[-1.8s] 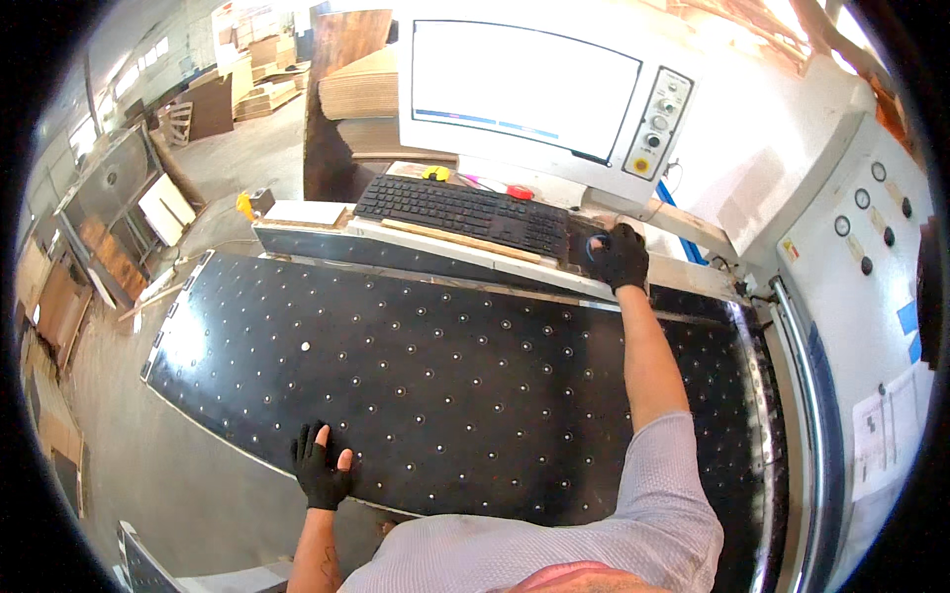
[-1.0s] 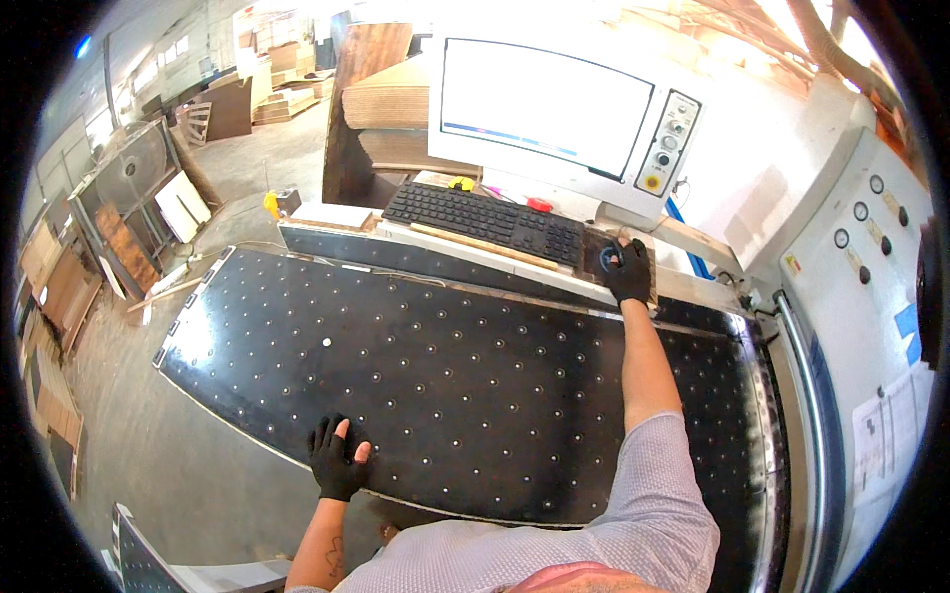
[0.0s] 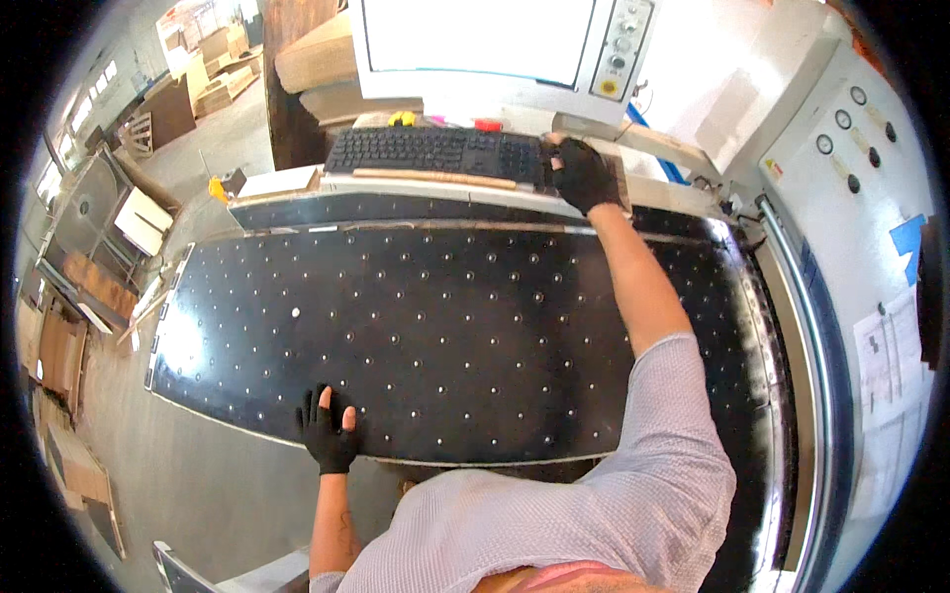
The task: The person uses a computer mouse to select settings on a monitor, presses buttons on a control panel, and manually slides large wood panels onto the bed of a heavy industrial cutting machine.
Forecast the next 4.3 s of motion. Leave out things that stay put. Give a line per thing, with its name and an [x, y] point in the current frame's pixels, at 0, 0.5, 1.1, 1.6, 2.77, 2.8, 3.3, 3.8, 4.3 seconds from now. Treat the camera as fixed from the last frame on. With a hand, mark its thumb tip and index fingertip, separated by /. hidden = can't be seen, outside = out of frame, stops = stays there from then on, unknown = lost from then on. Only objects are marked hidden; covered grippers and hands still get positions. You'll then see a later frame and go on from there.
stack of black wood panels: [797, 378] [797, 378] [797, 378] [797, 378] [797, 378] [797, 378] [797, 378] [797, 378] [727, 505]
left hand: [352, 409]/[328, 390] [352, 410]/[327, 392] [352, 410]/[328, 392] [351, 410]/[329, 392] [350, 410]/[327, 392] [350, 411]/[327, 393] [355, 406]/[339, 381] [548, 405]/[551, 370] [665, 359]/[633, 329]
right hand: [559, 161]/[555, 141] [526, 153]/[521, 149] [575, 161]/[578, 147] [583, 170]/[594, 157] [578, 167]/[594, 151] [577, 166]/[595, 149] [659, 384]/[688, 372] outside outside

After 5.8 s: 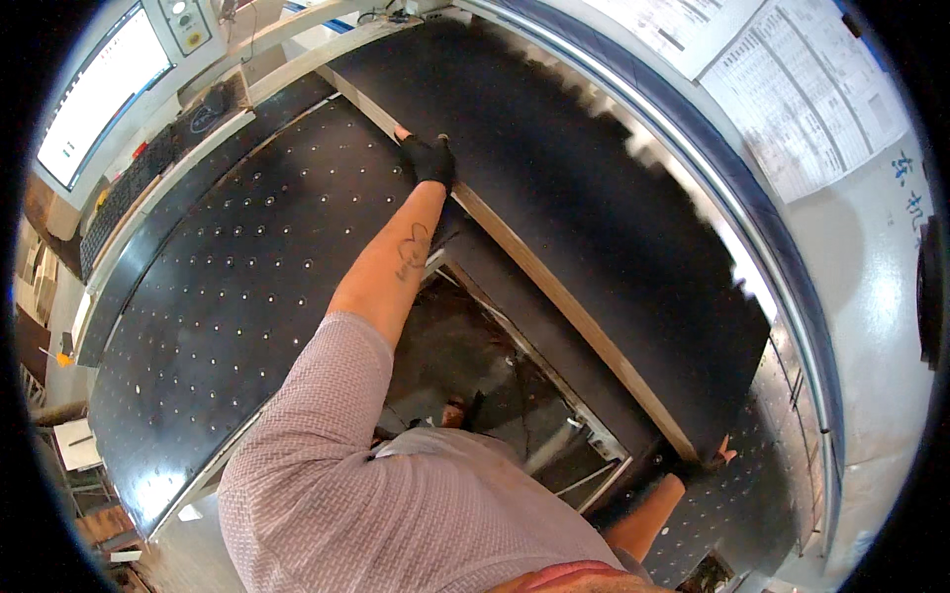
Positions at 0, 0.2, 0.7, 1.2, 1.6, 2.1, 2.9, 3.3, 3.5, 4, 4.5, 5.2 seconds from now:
stack of black wood panels: [594, 237] [602, 239] [589, 228] [528, 155] [515, 136] [513, 152] [536, 228] [492, 283] [303, 478] stops
left hand: [450, 141]/[402, 130] [442, 134]/[399, 128] [358, 117]/[346, 113] [161, 89]/[152, 80] [196, 40]/[190, 15] [208, 17]/outside [254, 330]/[245, 295] [220, 421]/[187, 402] [196, 445]/[168, 429] [167, 475]/[150, 464] stops
right hand: [733, 457]/[726, 429] [732, 450]/[726, 426] [672, 347]/[702, 321] [539, 274]/[571, 215] [543, 280]/[576, 219] [540, 276]/[573, 218] [531, 261]/[565, 209] [527, 267]/[554, 217] [422, 298]/[444, 251] [226, 399]/[230, 361] [226, 401]/[229, 359] [224, 394]/[230, 349]

